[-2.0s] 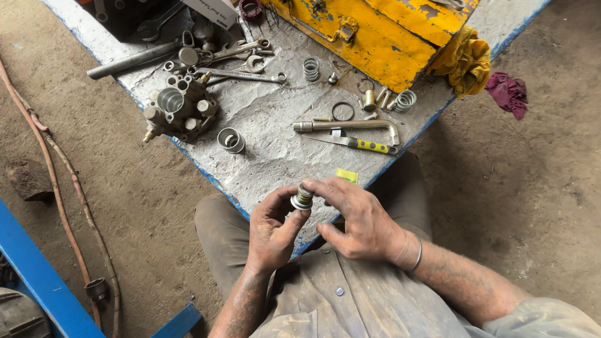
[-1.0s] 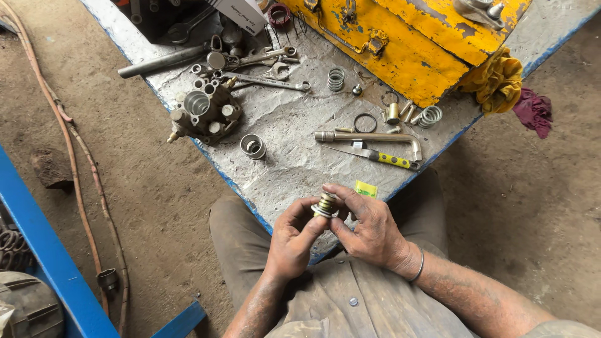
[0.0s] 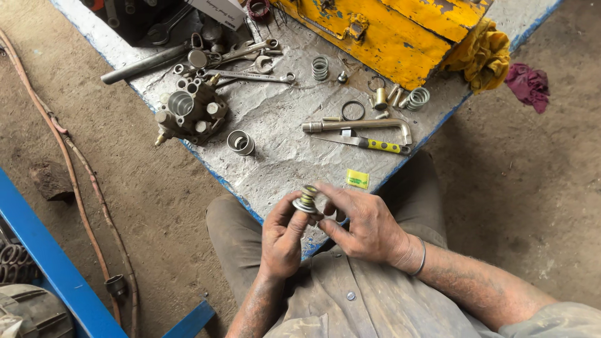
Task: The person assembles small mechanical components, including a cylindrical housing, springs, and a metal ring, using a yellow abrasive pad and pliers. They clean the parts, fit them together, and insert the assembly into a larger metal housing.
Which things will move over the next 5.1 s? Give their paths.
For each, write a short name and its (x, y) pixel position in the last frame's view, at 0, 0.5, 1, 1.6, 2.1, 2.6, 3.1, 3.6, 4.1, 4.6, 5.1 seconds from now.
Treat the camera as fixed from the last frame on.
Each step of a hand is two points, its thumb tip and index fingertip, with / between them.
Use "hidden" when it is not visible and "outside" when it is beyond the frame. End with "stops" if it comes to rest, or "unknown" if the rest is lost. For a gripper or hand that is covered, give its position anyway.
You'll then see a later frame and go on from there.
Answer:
small valve piston with spring and yellow core: (306, 200) (308, 200) (272, 164) (239, 166) (273, 200) (314, 218) (310, 234) (311, 237) (308, 223) (297, 227) (294, 195)
cylindrical metal housing: (240, 143) (240, 143) (240, 143) (241, 168) (266, 205) (305, 223) (315, 228) (319, 232) (304, 227) (296, 228) (293, 196)
left hand: (303, 214)/(308, 195) (312, 217)/(312, 200) (263, 186)/(234, 168) (250, 172)/(232, 154) (277, 214)/(265, 187) (296, 236)/(301, 208) (297, 229)/(315, 213) (300, 230)/(318, 215) (280, 218)/(305, 212) (314, 243)/(311, 211) (303, 208)/(291, 182)
right hand: (323, 226)/(314, 185) (321, 214)/(318, 198) (271, 172)/(269, 154) (239, 169)/(231, 157) (275, 204)/(274, 194) (320, 219)/(316, 211) (327, 222)/(325, 217) (328, 234)/(328, 226) (318, 227)/(314, 212) (306, 230)/(304, 217) (324, 172)/(322, 163)

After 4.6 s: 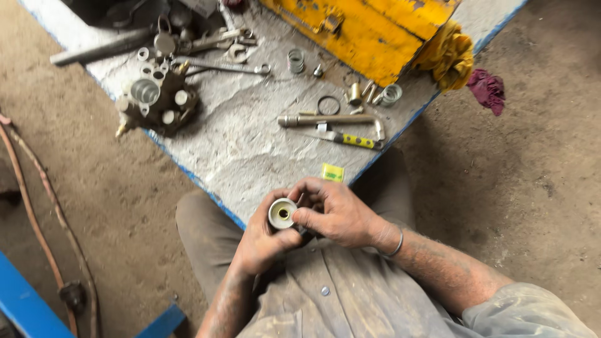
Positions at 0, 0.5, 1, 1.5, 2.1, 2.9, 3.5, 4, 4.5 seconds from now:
small valve piston with spring and yellow core: (284, 213) (279, 183) (277, 186) (273, 181) (273, 181) (271, 184) (267, 183) stops
cylindrical metal housing: (283, 214) (278, 185) (277, 187) (273, 183) (273, 183) (272, 185) (267, 184) (261, 184) (262, 182)
thin metal snap ring: (351, 80) (351, 80) (340, 83) (329, 86) (309, 123) (275, 182) hidden hidden hidden
knife with yellow and black handle: (341, 138) (341, 138) (341, 138) (341, 138) (341, 138) (341, 138) (341, 138) (334, 146) (321, 146)
left hand: (301, 229)/(297, 198) (288, 196)/(276, 170) (293, 202)/(270, 166) (291, 200)/(260, 163) (282, 201)/(252, 165) (266, 190)/(264, 168) (276, 186)/(266, 168) stops
right hand: (294, 215)/(291, 203) (310, 159)/(308, 150) (348, 91)/(352, 89) (333, 87)/(338, 82) (316, 112)/(321, 104) (276, 191)/(290, 197) (354, 139)/(357, 134) (342, 156)/(342, 148) (360, 127)/(362, 119)

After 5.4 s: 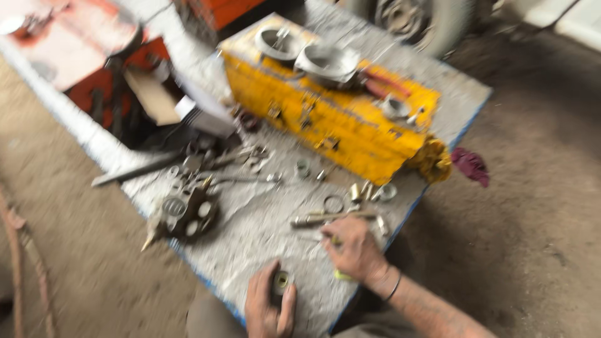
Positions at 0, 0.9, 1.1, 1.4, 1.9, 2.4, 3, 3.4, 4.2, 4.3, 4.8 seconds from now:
cylindrical metal housing: (282, 283) (280, 286) (278, 282) (280, 275) (288, 290) (288, 290) (288, 290) (288, 290) (282, 273) stops
red-handled pliers: (380, 83) (380, 77) (387, 63) (438, 34) (411, 325) (361, 336) (337, 302) (338, 290) (312, 286) stops
knife with yellow and black handle: (329, 240) (300, 258) stops
left hand: (289, 286)/(275, 263) (290, 283)/(273, 264) (290, 280)/(273, 261) (290, 281)/(271, 258) (287, 330)/(261, 297) (349, 306)/(349, 302) (296, 271)/(297, 277) (261, 313)/(244, 290) (267, 298)/(267, 279) stops
right hand: (324, 239)/(323, 230) (377, 93)/(373, 69) (387, 80)/(389, 64) (417, 50)/(423, 33) outside/(399, 329) (360, 310)/(326, 297) (353, 312)/(338, 289) (350, 311)/(337, 293) (327, 285)/(306, 258) (328, 287)/(309, 257) (332, 288)/(307, 255)

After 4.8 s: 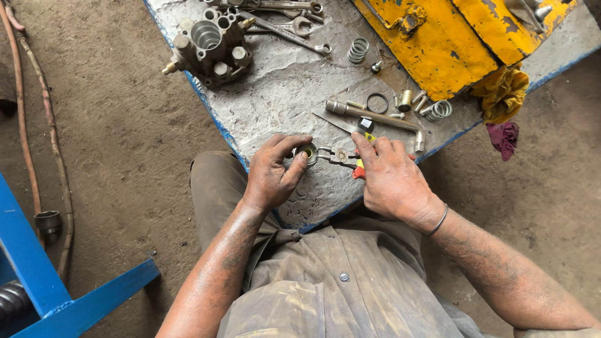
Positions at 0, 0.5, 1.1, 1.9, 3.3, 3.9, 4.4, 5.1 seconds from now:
small valve piston with spring and yellow core: (307, 153) (308, 152) (310, 151) (310, 153) (317, 161) (317, 159) (313, 173) (310, 168)
cylindrical metal housing: (306, 155) (308, 153) (311, 152) (310, 154) (318, 164) (318, 163) (313, 173) (311, 170)
thin metal snap ring: (311, 155) (309, 156) (309, 155) (310, 154) (315, 158) (315, 155) (312, 169) (309, 162)
red-handled pliers: (353, 161) (352, 161) (350, 163) (348, 165) (355, 170) (348, 161) (356, 187) (352, 187)
left hand: (305, 155)/(307, 139) (302, 158)/(306, 140) (303, 157)/(306, 140) (297, 149)/(300, 143) (316, 170)/(323, 147) (318, 166)/(323, 143) (327, 175)/(312, 151) (329, 166)/(314, 145)
right hand: (365, 176)/(356, 135) (363, 177)/(353, 134) (366, 180)/(352, 136) (370, 184)/(362, 163) (363, 179)/(355, 154) (362, 176)/(359, 154) (364, 208)/(358, 172) (361, 206)/(352, 172)

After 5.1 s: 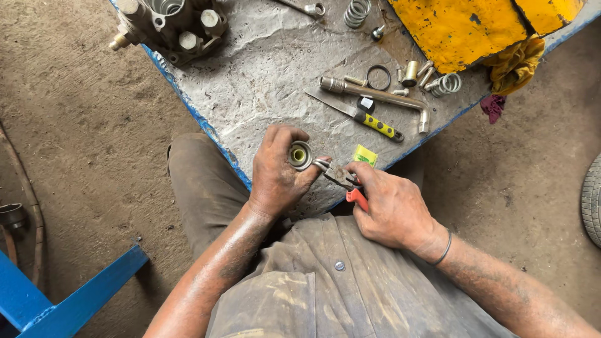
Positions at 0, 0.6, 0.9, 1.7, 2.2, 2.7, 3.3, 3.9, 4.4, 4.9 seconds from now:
small valve piston with spring and yellow core: (299, 155) (306, 160) (304, 166) (302, 167) (307, 162) (301, 187) (320, 193) (321, 186) (318, 195) (327, 212)
cylindrical metal housing: (299, 156) (306, 163) (304, 168) (302, 168) (307, 163) (301, 187) (320, 194) (321, 187) (318, 196) (325, 214)
thin metal snap ring: (300, 156) (309, 164) (308, 169) (307, 166) (307, 164) (301, 188) (319, 196) (322, 187) (319, 197) (325, 214)
red-handled pliers: (348, 183) (352, 180) (352, 184) (352, 191) (365, 181) (362, 208) (354, 213) (358, 213) (363, 216) (363, 223)
left hand: (323, 160)/(305, 137) (315, 171)/(314, 148) (322, 180)/(314, 158) (334, 175)/(311, 162) (307, 179)/(317, 146) (325, 190)/(305, 171) (336, 185)/(332, 177) (334, 191)/(333, 166) (328, 202)/(327, 179) (335, 212)/(335, 199)
right hand: (359, 204)/(349, 167) (365, 198)/(353, 166) (365, 196)/(355, 165) (369, 197)/(360, 174) (375, 201)/(369, 169) (372, 224)/(362, 190) (370, 233)/(356, 198) (368, 234)/(364, 201) (375, 234)/(369, 201) (384, 238)/(375, 213)

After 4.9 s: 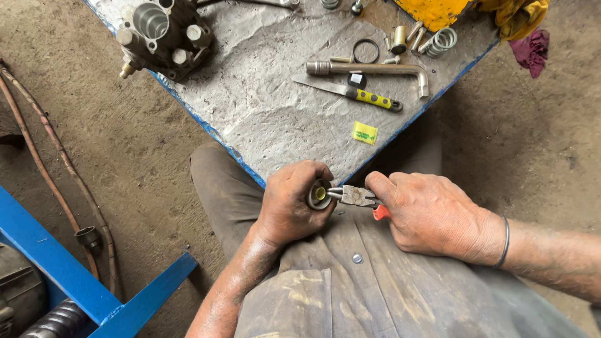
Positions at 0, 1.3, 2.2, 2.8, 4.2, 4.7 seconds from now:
small valve piston with spring and yellow core: (320, 193) (276, 164) hidden hidden (276, 177) hidden
cylindrical metal housing: (318, 195) (274, 176) (295, 201) (320, 228) (265, 169) (283, 167)
red-handled pliers: (370, 200) (306, 94) stops
yellow cloth: (515, 15) outside (290, 198) (305, 205) (345, 159) (317, 187)
left hand: (330, 193)/(325, 179) (255, 170)/(273, 149) (326, 188)/(300, 156) (306, 221)/(309, 205) (240, 177)/(257, 154) (273, 180)/(279, 156)
right hand: (387, 212)/(374, 188) (517, 16)/outside (314, 180)/(314, 156) (302, 194)/(279, 191) (361, 135)/(330, 126) (319, 198)/(314, 158)

